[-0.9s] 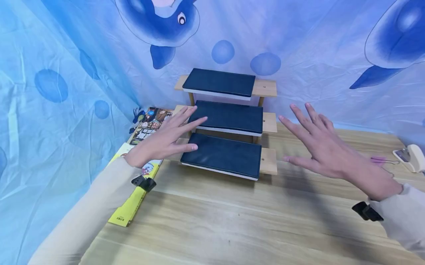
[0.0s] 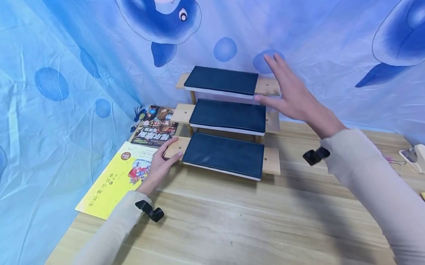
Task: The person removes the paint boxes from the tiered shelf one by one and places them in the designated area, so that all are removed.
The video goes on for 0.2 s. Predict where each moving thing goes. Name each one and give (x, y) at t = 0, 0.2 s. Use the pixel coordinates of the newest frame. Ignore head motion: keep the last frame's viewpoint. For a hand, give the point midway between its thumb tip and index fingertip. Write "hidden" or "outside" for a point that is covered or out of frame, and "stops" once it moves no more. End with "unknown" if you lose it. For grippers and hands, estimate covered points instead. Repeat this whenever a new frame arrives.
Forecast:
right hand: (258, 76) (247, 68)

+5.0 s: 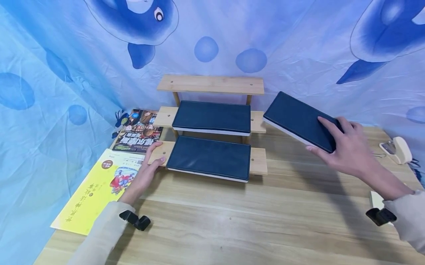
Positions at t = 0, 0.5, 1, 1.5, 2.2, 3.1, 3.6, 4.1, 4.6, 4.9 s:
dark blue-lidded paint box: (303, 122) (310, 126) (302, 136) (302, 141) (304, 141) (309, 141) stops
right hand: (312, 133) (319, 135) (308, 143) (307, 146) (308, 148) (311, 133) (267, 130) (226, 123) (209, 120) (207, 120)

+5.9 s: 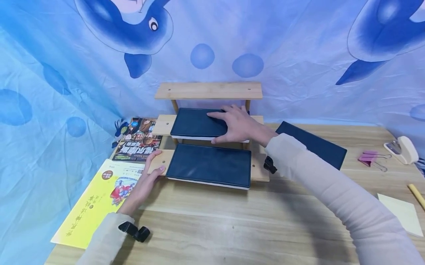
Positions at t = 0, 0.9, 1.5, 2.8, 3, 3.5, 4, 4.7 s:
dark blue-lidded paint box: (211, 124) (240, 129) (280, 138) (319, 184) (318, 186) stops
right hand: (204, 127) (235, 132) (278, 144) (314, 190) (311, 191) (310, 192) (306, 196) (260, 191)

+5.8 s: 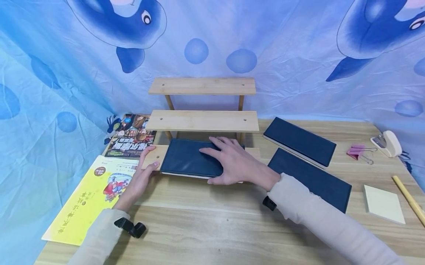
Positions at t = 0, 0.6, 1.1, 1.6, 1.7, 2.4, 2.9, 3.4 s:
dark blue-lidded paint box: (203, 160) (204, 161) (205, 160) (218, 162) (223, 163) (261, 189) (280, 209) (285, 220)
right hand: (200, 167) (199, 166) (201, 167) (215, 169) (220, 171) (257, 197) (278, 221) (280, 232)

